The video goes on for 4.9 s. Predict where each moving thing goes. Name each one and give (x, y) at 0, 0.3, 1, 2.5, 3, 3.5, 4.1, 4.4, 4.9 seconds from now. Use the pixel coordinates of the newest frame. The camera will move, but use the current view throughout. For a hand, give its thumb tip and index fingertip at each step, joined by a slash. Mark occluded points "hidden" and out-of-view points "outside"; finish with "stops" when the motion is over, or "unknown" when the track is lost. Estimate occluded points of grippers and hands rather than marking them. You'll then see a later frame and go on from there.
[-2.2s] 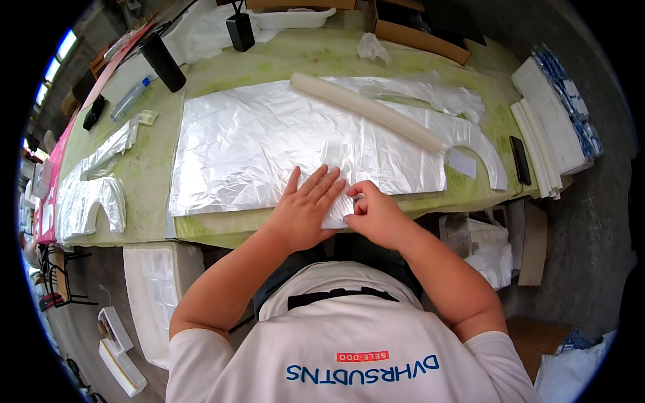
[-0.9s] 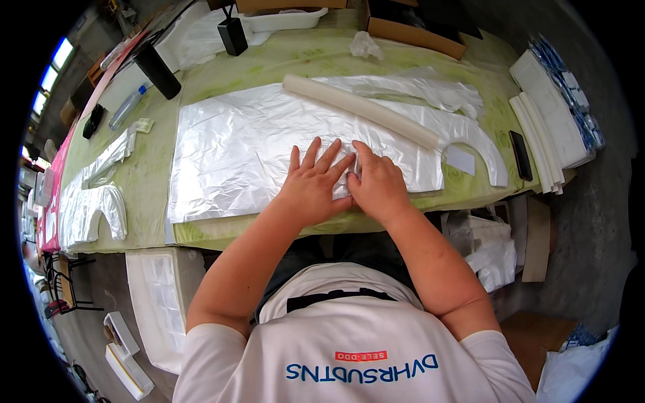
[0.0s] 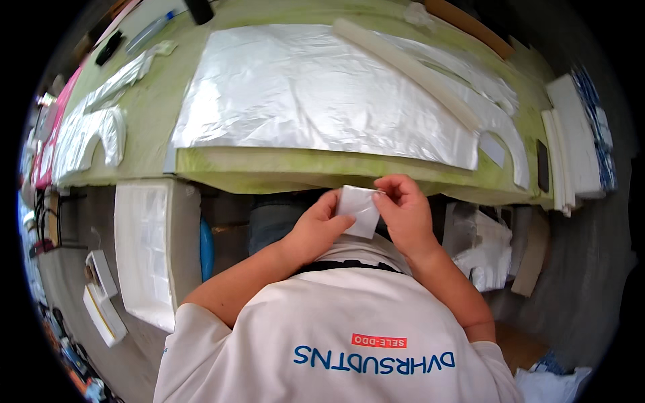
small folded white plastic packet: (359, 211) (329, 211) (169, 275) hidden hidden hidden hidden hidden hidden
long cream plastic roll: (410, 70) (410, 70) (410, 70) (385, 113) (377, 107) stops
thin white plastic apron sheet: (328, 96) (328, 96) (328, 96) (328, 96) (396, 105) (395, 104) (404, 101) (406, 106) (410, 107)
left hand: (351, 216)/(353, 197) (314, 221)/(313, 215) (161, 267)/(163, 260) (396, 150)/(406, 122) (448, 155)/(443, 142) (443, 150)/(438, 140) (441, 131)/(436, 132) (452, 148)/(442, 136) (446, 142)/(430, 132)
right hand: (373, 197)/(375, 184) (347, 198)/(349, 186) (328, 211)/(325, 203) (390, 190)/(401, 162) (404, 222)/(402, 211) (438, 204)/(440, 194) (453, 145)/(457, 132) (460, 127)/(479, 107) (472, 133)/(480, 125)

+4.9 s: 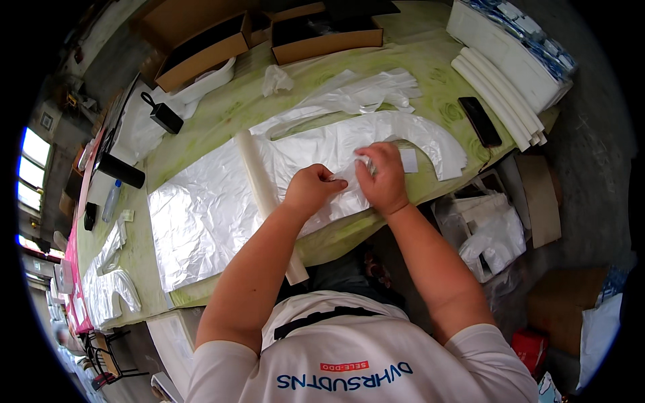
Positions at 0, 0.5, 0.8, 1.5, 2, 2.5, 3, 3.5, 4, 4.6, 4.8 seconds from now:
long cream plastic roll: (267, 205) (267, 205) (267, 205) (267, 205) (267, 205) (267, 205) (263, 207) (251, 215) (243, 216) stops
thin white plastic apron sheet: (312, 167) (313, 167) (322, 168) (314, 166) (295, 186) (288, 180) (279, 182) (281, 181) (291, 181) (286, 181) (285, 177)
left hand: (345, 186)/(330, 185) (326, 168)/(327, 173) (313, 168)/(317, 168) (354, 131)/(350, 135) (182, 191)/(183, 181) (205, 205)/(192, 190) (257, 222)/(250, 196) (255, 216)/(253, 196) (248, 230)/(246, 203) (246, 230)/(242, 204) (251, 226)/(246, 200)
right hand: (359, 164)/(361, 152) (350, 175)/(357, 178) (349, 179)/(352, 179) (356, 155)/(344, 126) (393, 129)/(407, 105) (398, 126)/(402, 111) (272, 245)/(257, 232) (277, 211)/(266, 196) (327, 98)/(336, 91) (286, 176)/(280, 153) (272, 164)/(279, 132)

